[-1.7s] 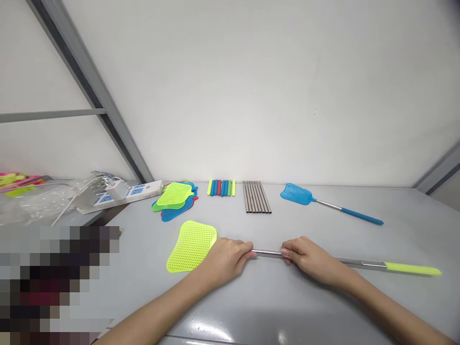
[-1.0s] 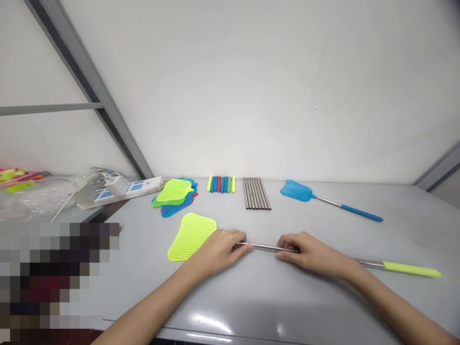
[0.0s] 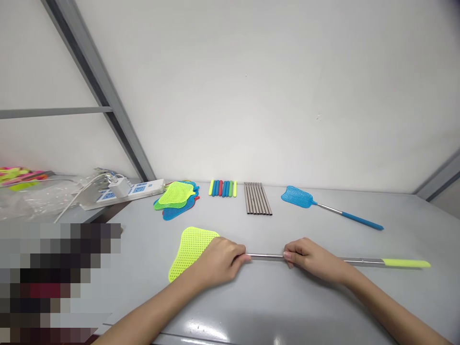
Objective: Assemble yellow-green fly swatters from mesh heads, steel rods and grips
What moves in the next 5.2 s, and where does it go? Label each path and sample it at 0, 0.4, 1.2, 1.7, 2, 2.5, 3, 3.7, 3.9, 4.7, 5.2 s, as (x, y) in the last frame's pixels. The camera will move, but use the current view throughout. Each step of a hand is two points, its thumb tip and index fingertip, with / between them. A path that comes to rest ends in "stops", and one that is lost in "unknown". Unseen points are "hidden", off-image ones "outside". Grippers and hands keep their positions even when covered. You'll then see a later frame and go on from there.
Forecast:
left hand: (249, 256)/(237, 266) (254, 258)/(240, 267) (253, 256)/(238, 266) (252, 256)/(238, 265) (251, 255)/(237, 264) (248, 253)/(237, 263) (254, 259)/(240, 266) (251, 254)/(239, 264) (250, 253)/(239, 263) (260, 264)/(247, 270) (255, 259)/(243, 268)
right hand: (284, 254)/(296, 271) (283, 256)/(294, 274) (284, 255)/(292, 274) (285, 264)/(295, 274) (285, 264)/(294, 273) (282, 250)/(291, 260) (283, 252)/(295, 268) (279, 257)/(282, 262) (279, 253)/(279, 262) (277, 259)/(285, 276) (277, 260)/(281, 273)

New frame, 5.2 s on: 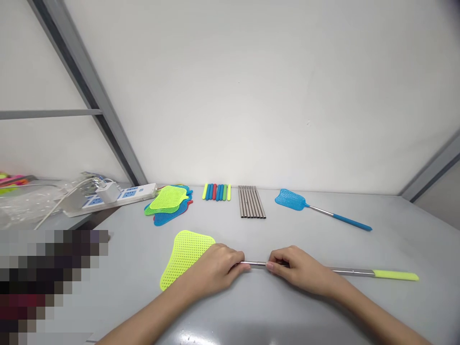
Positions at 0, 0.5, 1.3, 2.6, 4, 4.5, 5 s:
yellow-green fly swatter with steel rod: (271, 265) (270, 260) (264, 252) (266, 253) (262, 248) (263, 251) (262, 252)
left hand: (248, 264)/(236, 274) (245, 259)/(234, 270) (239, 253)/(229, 264) (239, 255)/(230, 267) (238, 249)/(224, 262) (237, 255)/(225, 265) (239, 256)/(227, 264)
right hand: (270, 265)/(274, 278) (277, 267)/(285, 267) (279, 255)/(283, 255) (278, 250)/(289, 264) (289, 247)/(298, 258) (285, 249)/(301, 258) (279, 250)/(299, 259)

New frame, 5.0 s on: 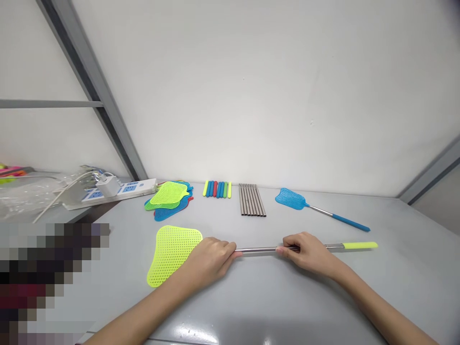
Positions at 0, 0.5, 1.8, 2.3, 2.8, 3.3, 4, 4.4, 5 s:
yellow-green fly swatter with steel rod: (262, 249) (265, 252) (266, 250) (264, 251) (268, 238) (274, 237) (277, 242) (280, 246) (283, 250)
left hand: (239, 252)/(227, 260) (242, 256)/(230, 262) (231, 243)/(213, 253) (226, 232)/(209, 247) (204, 209)/(200, 211) (204, 211)/(196, 208) (205, 211)/(191, 206) (206, 213)/(191, 206) (209, 216)/(195, 210)
right hand: (279, 248)/(298, 257) (276, 249)/(300, 255) (278, 248)/(301, 256) (280, 253)/(291, 260) (281, 241)/(289, 251) (282, 237)/(284, 248) (282, 242)/(297, 250) (282, 246)/(297, 258) (282, 250)/(297, 261)

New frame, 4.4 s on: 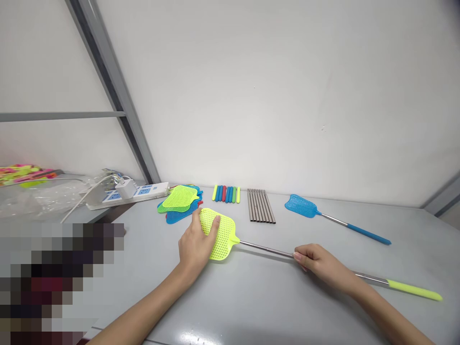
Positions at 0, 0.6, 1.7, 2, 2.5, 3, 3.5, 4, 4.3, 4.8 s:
yellow-green fly swatter with steel rod: (292, 255) (295, 259) (299, 261) (299, 262) (301, 264) (301, 264) (300, 262) (297, 261) stops
left hand: (217, 217)/(202, 210) (220, 220)/(206, 214) (221, 222)/(209, 214) (221, 223)/(210, 216) (220, 223)/(212, 219) (223, 223)/(217, 219) (223, 223)/(215, 211) (240, 237)/(239, 215) (247, 246)/(248, 239) (246, 252)/(246, 259)
right hand: (294, 255)/(310, 268) (294, 259)/(310, 272) (299, 262)/(318, 276) (299, 261)/(318, 276) (298, 260)/(319, 277) (296, 258)/(316, 278) (295, 257)/(313, 278) (294, 256)/(312, 278) (294, 256)/(312, 279) (295, 259)/(309, 281)

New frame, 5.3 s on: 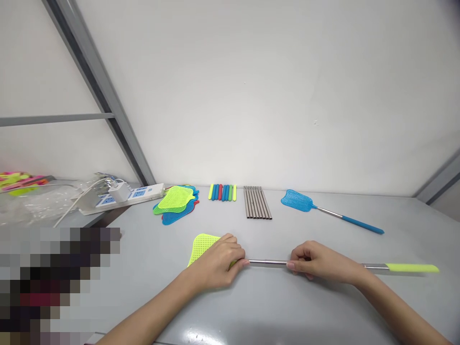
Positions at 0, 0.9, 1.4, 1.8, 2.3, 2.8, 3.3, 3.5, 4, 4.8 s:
yellow-green fly swatter with steel rod: (289, 263) (281, 256) (281, 261) (284, 265) stops
right hand: (289, 265)/(302, 277) (289, 256)/(294, 264) (285, 258)/(300, 272) (286, 261)/(300, 279) (287, 262)/(296, 280) (295, 266)/(302, 273) stops

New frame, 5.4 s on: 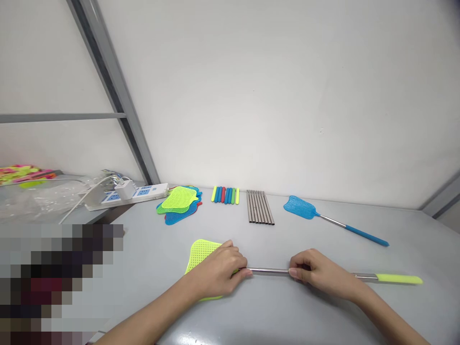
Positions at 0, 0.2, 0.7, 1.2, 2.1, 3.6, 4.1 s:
yellow-green fly swatter with steel rod: (287, 271) (286, 270) (286, 271) (289, 276) (289, 268) (295, 268) (298, 259)
left hand: (252, 273)/(239, 281) (251, 273)/(238, 281) (251, 274)/(238, 281) (254, 276)/(242, 284) (251, 272)/(242, 278) (250, 262)/(250, 253) (237, 238)/(232, 229)
right hand: (292, 270)/(304, 284) (292, 270)/(304, 283) (292, 270)/(304, 283) (288, 271)/(301, 288) (292, 270)/(301, 280) (292, 276)/(300, 277) (294, 259)/(299, 270)

